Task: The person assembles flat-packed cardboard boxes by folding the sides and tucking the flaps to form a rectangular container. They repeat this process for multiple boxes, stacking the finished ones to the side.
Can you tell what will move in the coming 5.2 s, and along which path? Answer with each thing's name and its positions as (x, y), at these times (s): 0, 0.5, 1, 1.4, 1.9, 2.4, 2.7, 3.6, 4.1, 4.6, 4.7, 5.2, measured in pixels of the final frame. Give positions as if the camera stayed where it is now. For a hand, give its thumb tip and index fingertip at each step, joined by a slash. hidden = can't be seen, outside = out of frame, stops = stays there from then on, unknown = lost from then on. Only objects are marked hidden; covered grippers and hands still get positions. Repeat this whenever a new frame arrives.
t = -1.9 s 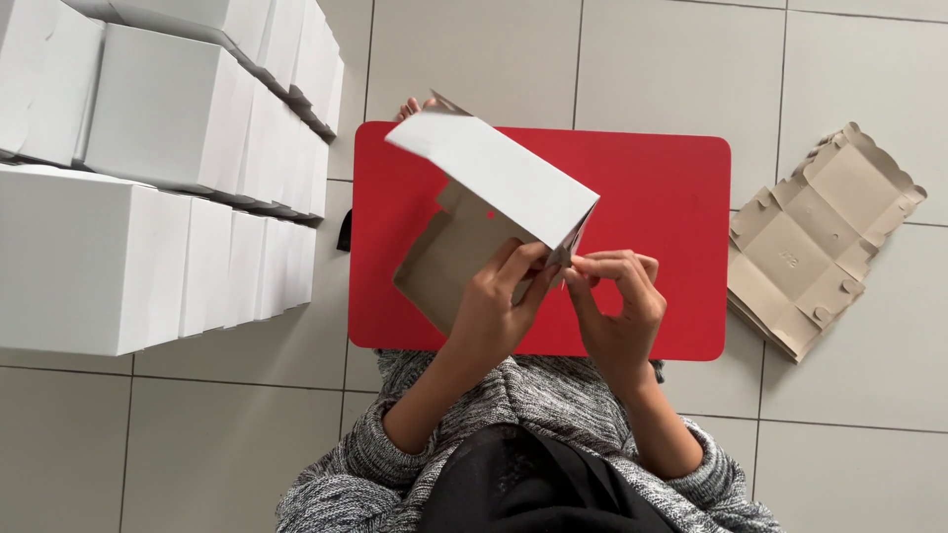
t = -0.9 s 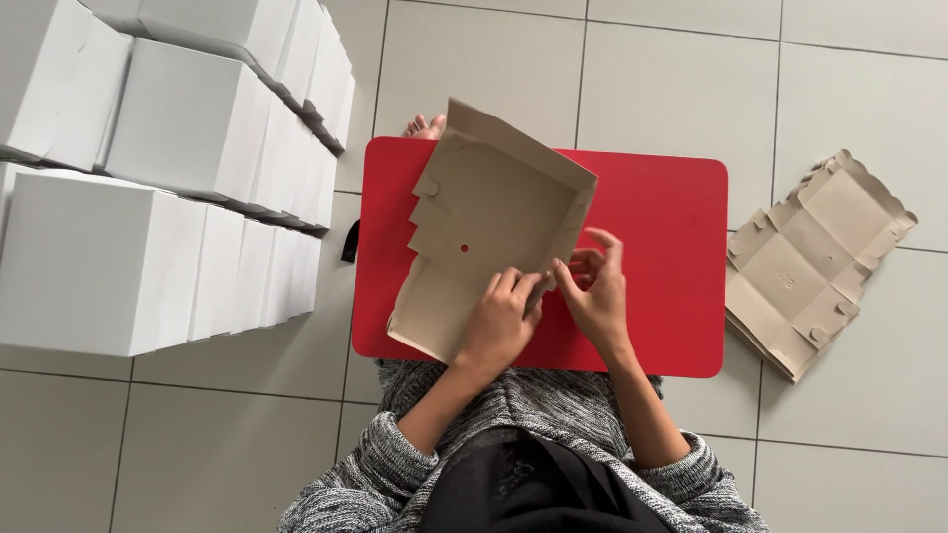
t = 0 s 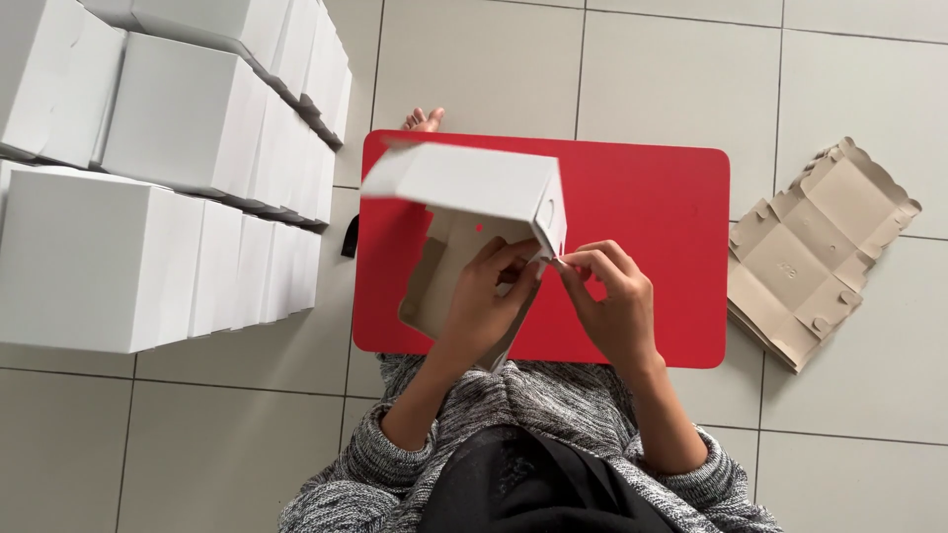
white cardboard box: (474, 230) (472, 223) (455, 201) (558, 244) (550, 257) (554, 260) (534, 266) (529, 274) stops
left hand: (535, 263)/(542, 248) (531, 269)/(528, 265) (524, 267)/(528, 251) (541, 297)/(569, 282) (578, 269)/(585, 275) (550, 242)/(560, 232) (541, 255)/(543, 241) (541, 287)/(545, 256) (552, 290)/(549, 264) (592, 331)/(598, 304) (593, 336)/(597, 310) (567, 294)/(569, 277)
right hand: (562, 262)/(562, 262) (548, 272)/(547, 271) (572, 279)/(573, 251) (656, 295)/(617, 249) (613, 254)/(606, 226) (621, 245)/(615, 210) (549, 344)/(564, 240) (567, 258)/(570, 259) (551, 262)/(543, 254) (544, 270)/(549, 244) (542, 269)/(548, 242) (547, 294)/(559, 255)

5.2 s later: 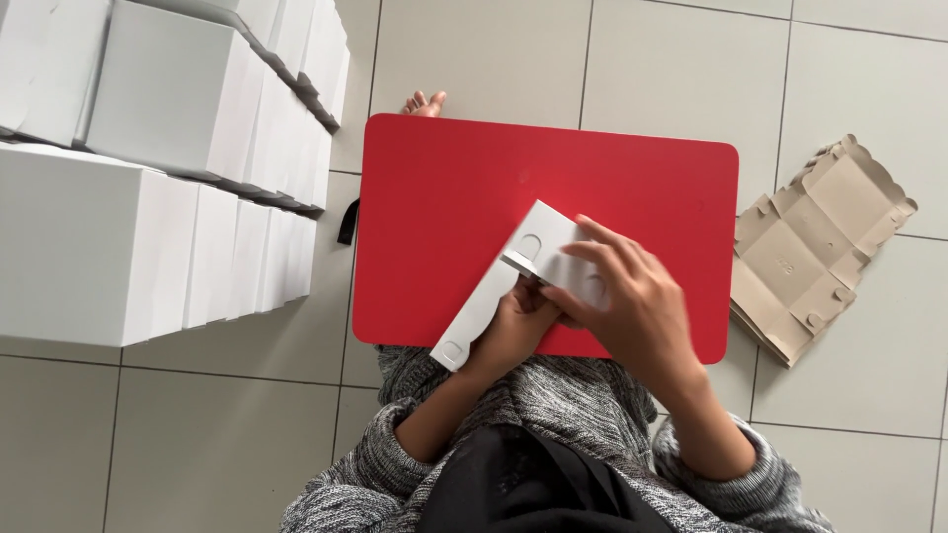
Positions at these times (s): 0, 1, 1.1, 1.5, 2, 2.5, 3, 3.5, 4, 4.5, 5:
white cardboard box: (530, 266) (533, 245) (529, 245) (529, 234) (524, 241) (545, 294) (541, 266) (545, 259) (521, 233) (510, 242) (436, 163)
left hand: (574, 290)/(575, 273) (571, 283)/(566, 246) (567, 283)/(567, 252) (557, 277)/(559, 245) (343, 257)/(357, 213) (507, 293)/(513, 251) (512, 270)/(535, 232) (529, 267)/(519, 202) (539, 297)/(547, 206) (536, 308)/(515, 233) (456, 268)/(390, 212)
right hand: (556, 290)/(570, 252) (590, 261)/(591, 270) (583, 263)/(588, 272) (570, 279)/(567, 257) (622, 197)/(612, 197) (563, 236)/(570, 198) (565, 351)/(545, 290) (563, 339)/(549, 277) (568, 254)/(594, 211) (576, 236)/(573, 210) (514, 133)/(504, 126)

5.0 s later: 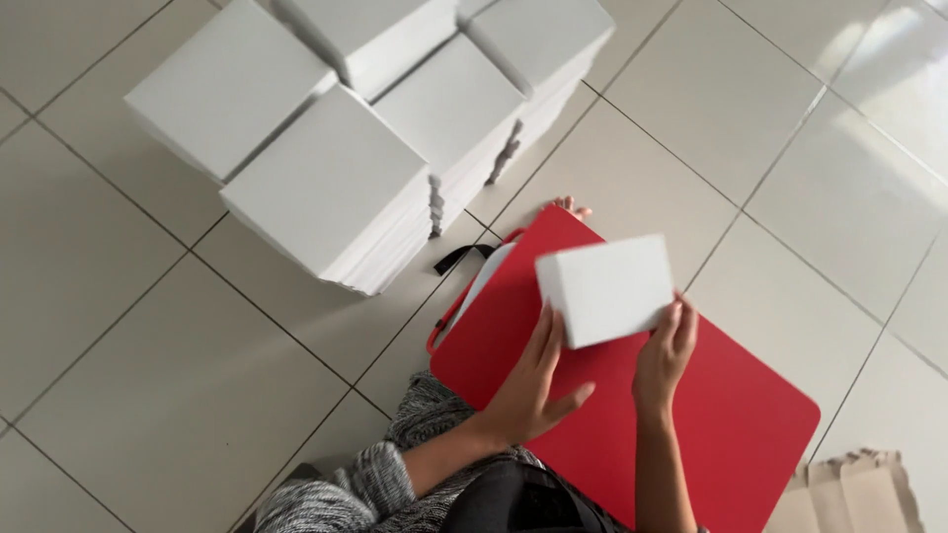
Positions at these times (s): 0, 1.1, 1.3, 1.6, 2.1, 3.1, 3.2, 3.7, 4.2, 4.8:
white cardboard box: (607, 290) (456, 84) (450, 84) (418, 54) stops
white cardboard box with brown interior: (852, 499) (852, 499) (852, 499) (852, 499) (852, 499) (568, 86) (568, 87) (579, 103) outside (660, 339)
left hand: (593, 390)/(558, 308) (527, 237)/(454, 180) (529, 250)/(464, 186) (540, 308)/(507, 229) (465, 334)/(425, 278) (501, 168)/(495, 131) (532, 204)/(530, 162) (546, 236)/(536, 231) (687, 330)/(679, 285) (682, 280)/(698, 265)
right hand: (679, 306)/(667, 291) (534, 50)/(515, 43) (530, 49)/(512, 46) (585, 141)/(573, 128) (608, 198)/(611, 184) (567, 199)/(574, 157) (568, 198)/(577, 158) (617, 184)/(607, 162) outside (723, 480)/(704, 465)

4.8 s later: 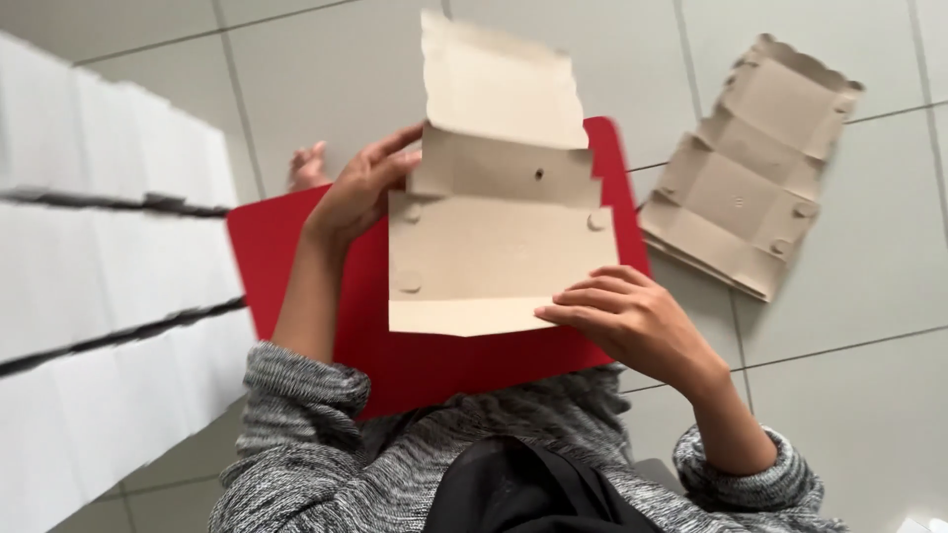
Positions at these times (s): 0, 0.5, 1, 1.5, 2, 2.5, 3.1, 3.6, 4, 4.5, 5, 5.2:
white cardboard box with brown interior: (501, 192) (516, 178) (495, 224) (493, 231) (485, 278) (493, 286) (488, 286) (489, 276) (486, 250) stops
left hand: (416, 160)/(430, 123) (525, 302)/(542, 247) (509, 347)/(491, 294) (488, 353)/(477, 299) (445, 391)/(462, 381) (501, 306)/(487, 260) (461, 300)/(452, 253) (458, 263)/(438, 217) (471, 213)/(470, 168) (475, 216)/(480, 167) (512, 214)/(498, 170) (474, 212)/(451, 167)
right hand: (568, 314)/(548, 313) (545, 271)/(547, 230) (537, 338)/(543, 279) (552, 323)/(558, 272) (599, 362)/(579, 357) (528, 297)/(518, 267) (557, 288)/(549, 244) (548, 246)/(560, 199) (497, 201)/(501, 175) (490, 192)/(490, 166) (519, 212)/(513, 177) (555, 201)/(556, 163)

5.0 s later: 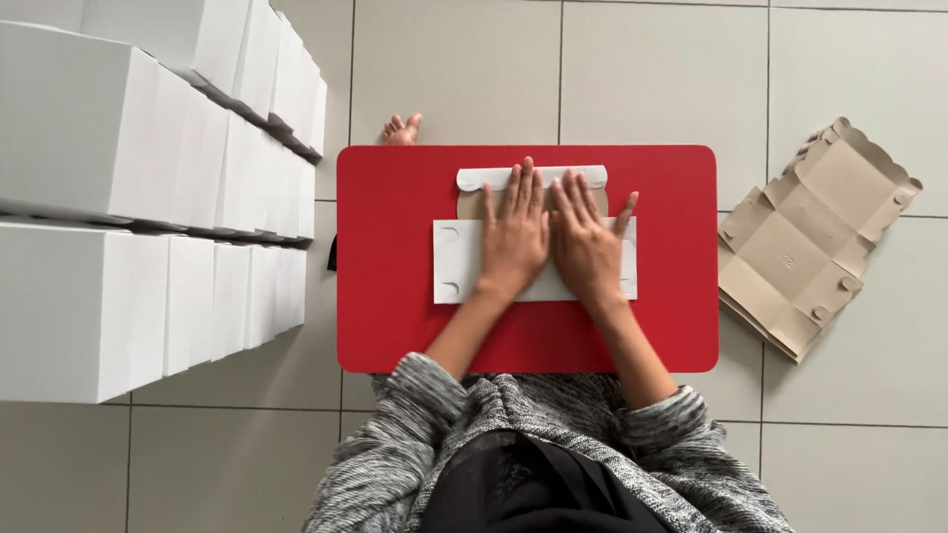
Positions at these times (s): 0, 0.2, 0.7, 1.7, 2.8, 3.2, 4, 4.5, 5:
white cardboard box with brown interior: (533, 237) (532, 235) (538, 237) (534, 224) (509, 236) (525, 220) (532, 246) (515, 259) (512, 261)
left hand: (546, 216)/(541, 171) (511, 208)/(498, 162) (507, 189)/(518, 163) (592, 272)/(570, 268) (572, 284)/(580, 266) (605, 305)/(601, 276) (453, 328)/(447, 249) (548, 338)/(549, 312) (558, 353)/(561, 323)
right hand: (554, 214)/(554, 180) (588, 210)/(595, 174) (588, 213)/(585, 181) (605, 263)/(618, 270) (582, 278)/(591, 283) (583, 283)/(600, 285) (610, 266)/(607, 264) (575, 311)/(581, 321) (559, 314)/(558, 312)

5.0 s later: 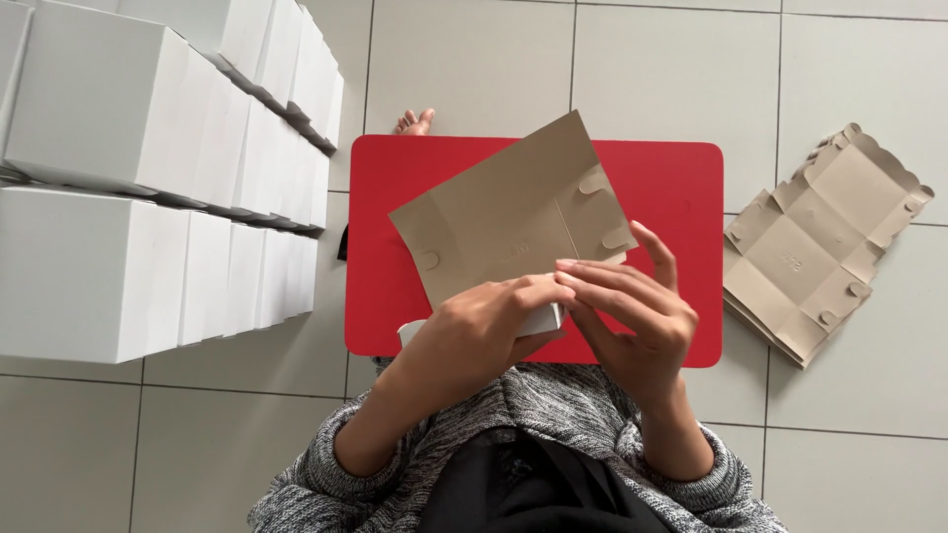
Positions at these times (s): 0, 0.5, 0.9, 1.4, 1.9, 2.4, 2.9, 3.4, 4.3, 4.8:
white cardboard box with brown interior: (515, 237) (526, 230) (541, 212) (535, 204) (520, 202) (493, 223) (479, 213) (492, 218) (499, 218) (516, 212)
left hand: (558, 328)/(561, 296) (548, 333)/(555, 333) (498, 371)/(499, 270) (551, 292)/(562, 268) (538, 267)/(548, 250) (560, 283)/(550, 276) (533, 281)/(522, 277) (542, 281)/(539, 279) (544, 285)/(555, 278) (541, 294)/(537, 273)
right hand: (560, 290)/(559, 288) (555, 332)/(557, 322) (524, 324)/(519, 319) (690, 200)/(709, 168) (646, 214)/(678, 154) (543, 305)/(557, 249) (585, 285)/(588, 278) (567, 291)/(566, 291) (554, 281)/(565, 285) (572, 267)/(583, 272)

